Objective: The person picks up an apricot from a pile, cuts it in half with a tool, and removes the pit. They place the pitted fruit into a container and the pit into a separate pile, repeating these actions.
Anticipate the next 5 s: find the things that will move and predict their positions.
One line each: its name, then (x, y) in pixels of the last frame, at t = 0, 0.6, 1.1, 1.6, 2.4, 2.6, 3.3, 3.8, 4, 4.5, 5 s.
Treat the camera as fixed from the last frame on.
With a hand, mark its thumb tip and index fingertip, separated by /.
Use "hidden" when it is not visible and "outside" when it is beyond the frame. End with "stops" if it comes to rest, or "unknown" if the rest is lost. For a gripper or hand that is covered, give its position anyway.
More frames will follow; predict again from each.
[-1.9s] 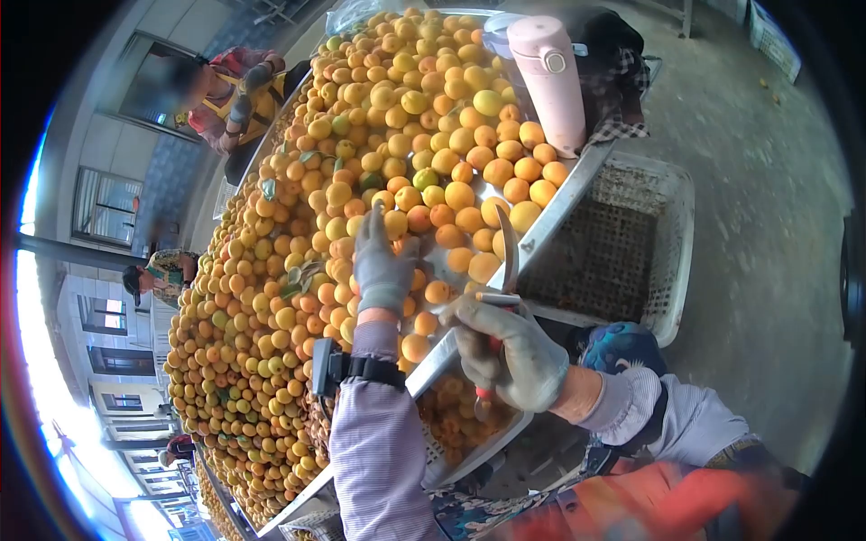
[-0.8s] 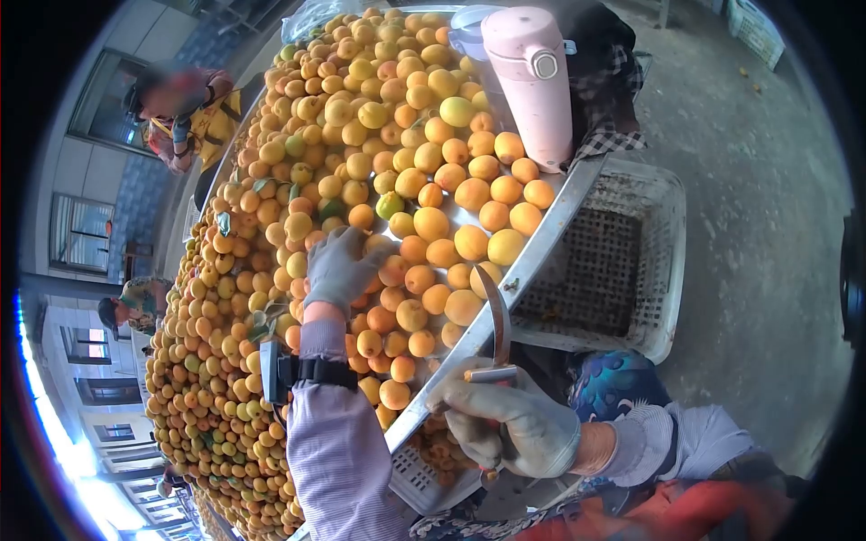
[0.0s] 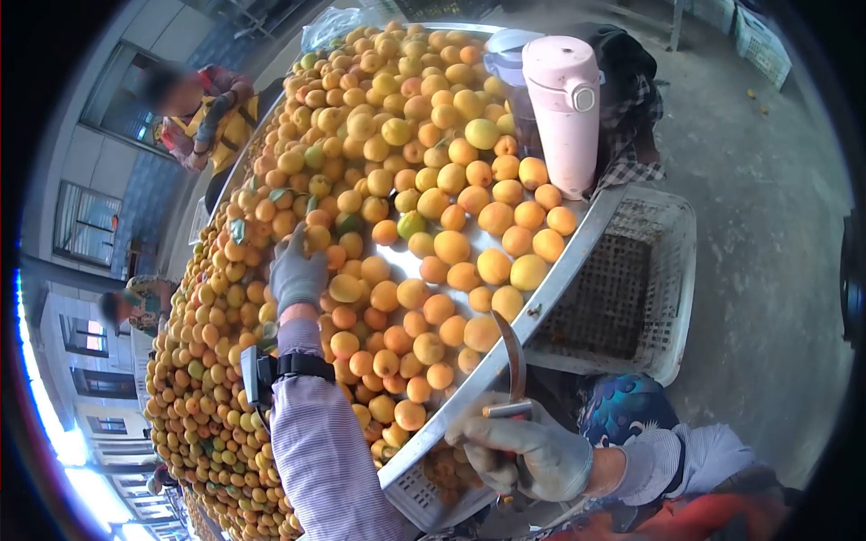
curved pitting knife with red handle: (511, 411) (497, 426) (514, 410) (514, 411) (479, 427) (468, 444) (507, 504) outside outside outside outside
orange apricot: hidden hidden hidden (393, 217) (367, 419) (381, 441) (398, 512) outside outside outside outside
left hand: (316, 250)/(299, 218) (355, 230)/(344, 206) (381, 212)/(368, 201) (397, 229)/(389, 210) (379, 433)/(348, 403) (395, 451)/(359, 423) (357, 516)/(373, 498) outside outside outside outside
right hand: (469, 429)/(453, 443) (457, 445)/(444, 453) (474, 426)/(455, 432) (469, 428)/(455, 438) (444, 439)/(441, 448) (438, 461)/(448, 466) (479, 510)/(476, 511) outside outside outside outside

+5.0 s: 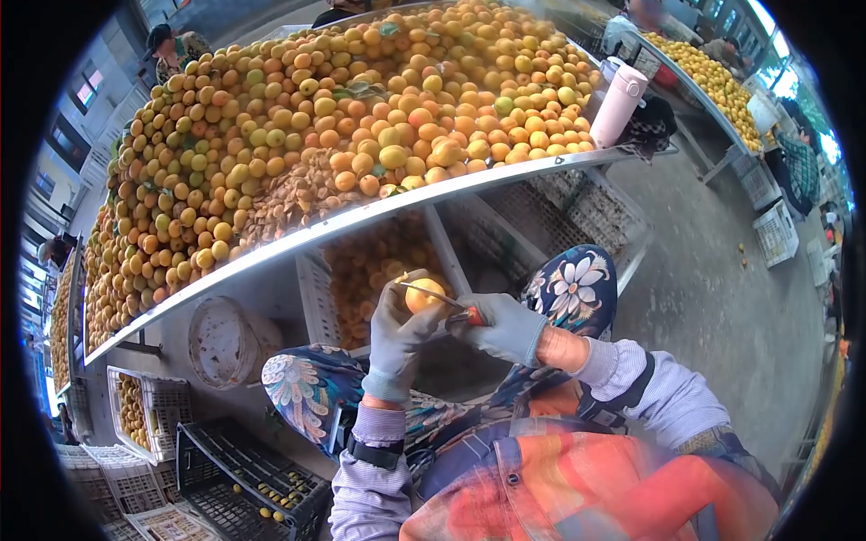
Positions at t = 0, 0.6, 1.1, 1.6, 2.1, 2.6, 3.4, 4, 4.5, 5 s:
curved pitting knife with red handle: (464, 310) (466, 309) (474, 314) (473, 304) (469, 298) (466, 302) (472, 298) (466, 297) (458, 302) (482, 262)
orange apricot: (425, 296) (430, 299) (447, 302) (452, 287) (450, 276) (451, 281) (452, 276) (457, 276) (448, 281) (417, 273)
left hand: (440, 306)/(421, 275) (437, 314)/(423, 278) (458, 318)/(439, 279) (464, 301)/(444, 266) (461, 283)/(445, 256) (465, 292)/(448, 261) (459, 281)/(446, 260) (461, 275)/(457, 271) (454, 269)/(453, 275) (425, 271)/(412, 257)
right hand: (457, 328)/(461, 330) (460, 327)/(464, 327) (464, 324)/(463, 317) (459, 317)/(457, 308) (463, 312)/(461, 307) (456, 314)/(457, 315) (466, 313)/(467, 312) (457, 310)/(460, 308) (444, 315)/(446, 320) (456, 277)/(451, 278)

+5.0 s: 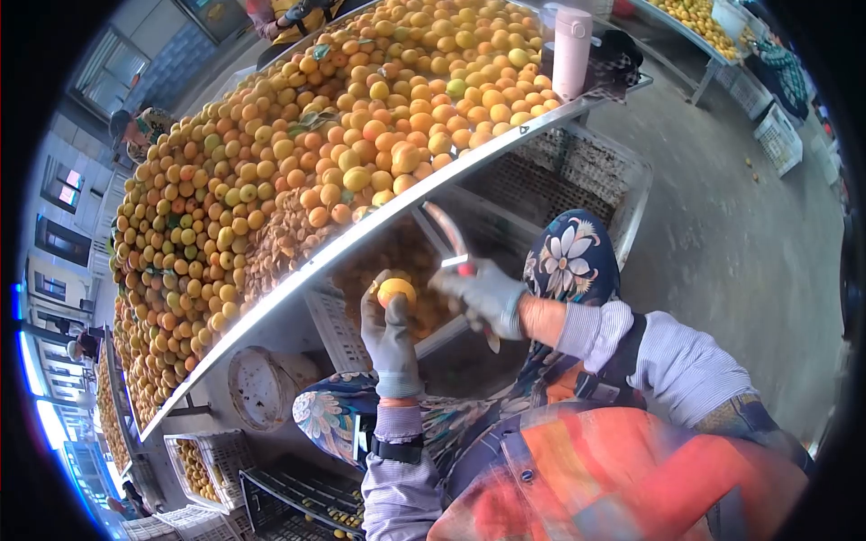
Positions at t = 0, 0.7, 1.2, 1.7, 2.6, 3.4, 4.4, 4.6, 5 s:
curved pitting knife with red handle: (460, 264) (441, 264) (414, 261) (401, 246) (448, 216) (456, 208) (445, 185) (427, 156) (486, 132)
orange apricot: (396, 293) (417, 296) (384, 293) (359, 329) (424, 322) (428, 312) (400, 289) (387, 262) hidden
left hand: (400, 292)/(391, 277) (432, 298)/(405, 279) (359, 284)/(387, 281) (322, 325)/(366, 302) (437, 317)/(412, 307) (399, 310)/(425, 306) (406, 272)/(410, 261) (399, 247)/(398, 237) (264, 210)/(251, 219)
right hand: (435, 287)/(435, 287) (412, 271)/(412, 282) (395, 265)/(400, 278) (372, 253)/(377, 262) (405, 223)/(395, 234) (425, 205)/(418, 220) (411, 174)/(400, 189) (393, 148)/(382, 162) (454, 121)/(442, 133)

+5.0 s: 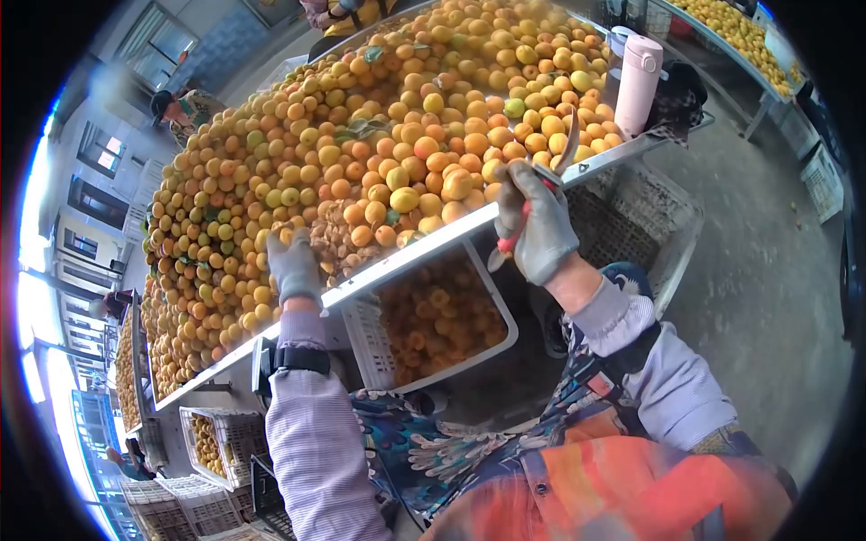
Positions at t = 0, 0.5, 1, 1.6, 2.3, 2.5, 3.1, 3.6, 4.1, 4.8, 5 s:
curved pitting knife with red handle: (548, 181) (566, 190) (564, 189) (554, 195) (484, 326) (467, 357) (455, 364) (466, 397) (477, 360) (477, 364) (486, 373)
yellow-orange apricot: (457, 184) (457, 184) (457, 184) (444, 173) (406, 318) (400, 338) (401, 371) (426, 364) (432, 360) (441, 361) (448, 368)
left hand: (305, 224)/(291, 229) (292, 218)/(285, 220) (411, 263)/(387, 230) (454, 182)/(430, 155) (404, 334)/(401, 298) (397, 363)/(390, 314) (398, 396)/(391, 332) (416, 395)/(421, 324) (428, 389)/(417, 322) (440, 388)/(428, 322) (443, 394)/(441, 326)
right hand: (515, 165)/(501, 175) (540, 176)/(527, 184) (541, 179)/(528, 189) (528, 190)/(519, 199) (461, 340)/(461, 336) (448, 380)/(448, 375) (448, 389)/(448, 385) (460, 439)/(457, 436) (465, 392)/(460, 385) (469, 389)/(475, 380) (479, 401)/(481, 396)

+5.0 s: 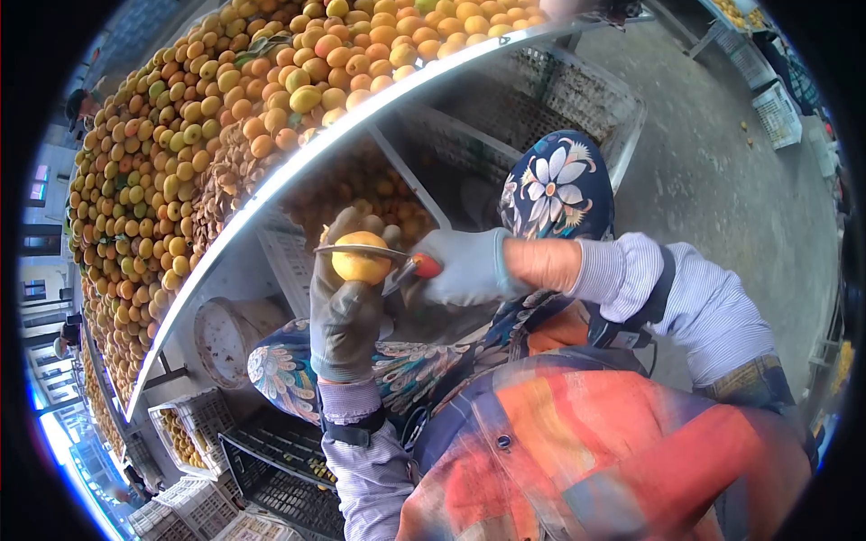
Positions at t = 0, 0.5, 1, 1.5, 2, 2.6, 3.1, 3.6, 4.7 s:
curved pitting knife with red handle: (414, 262) (409, 244) (414, 252) (412, 248) (422, 249) (421, 238) (418, 236) (420, 244) (431, 231)
yellow-orange apricot: (361, 257) (352, 242) (357, 246) (367, 235) (383, 233) (388, 210) (390, 208) (415, 211) (339, 210)
left hand: (355, 287)/(349, 212) (346, 270)/(334, 209) (351, 277)/(343, 206) (368, 259)/(359, 205) (379, 238)/(383, 207) (385, 216)/(387, 197) (384, 214)/(393, 200) (402, 208)/(410, 206) (335, 214)/(338, 201)
right hand: (410, 299)/(414, 294) (398, 290)/(399, 294) (405, 280)/(412, 271) (408, 270)/(415, 262) (419, 276)/(421, 272) (419, 255)/(418, 258) (415, 256)/(415, 254) (417, 258)/(420, 260) (405, 255)/(402, 250)

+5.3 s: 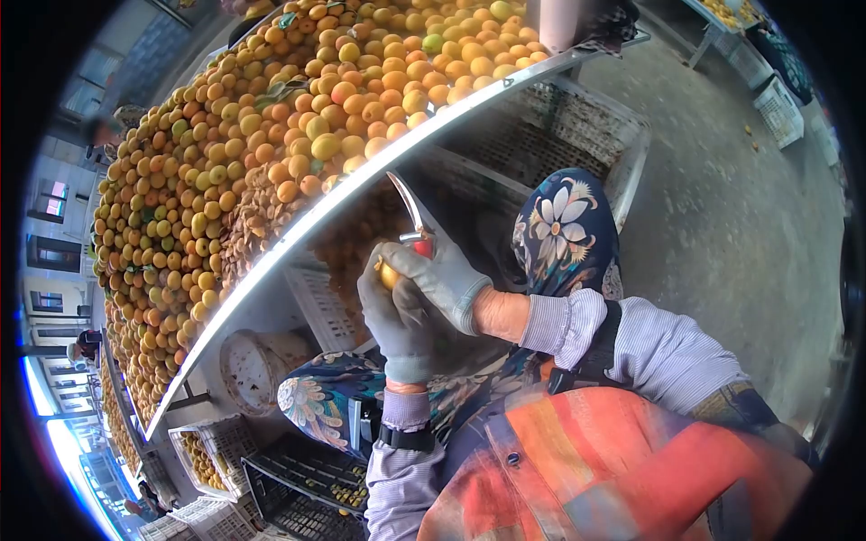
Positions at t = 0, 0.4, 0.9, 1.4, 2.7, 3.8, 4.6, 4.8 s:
curved pitting knife with red handle: (421, 239) (420, 252) (422, 242) (412, 248) (462, 186) (497, 99) stops
yellow-orange apricot: (392, 272) (387, 284) (403, 271) (393, 280) (437, 297) (382, 229) hidden hidden
left hand: (409, 274)/(377, 255) (361, 276)/(381, 262) (321, 278)/(350, 258) (415, 290)/(376, 255) (448, 301)/(431, 270) (369, 208)/(386, 205) (341, 125)/(318, 103) (335, 90)/(312, 78)
right hand: (389, 251)/(391, 260) (391, 255)/(391, 268) (401, 239)/(401, 264) (392, 252)/(389, 259) (424, 195)/(411, 194) (463, 99)/(450, 100) (470, 111)/(454, 112) (469, 111)/(452, 113)

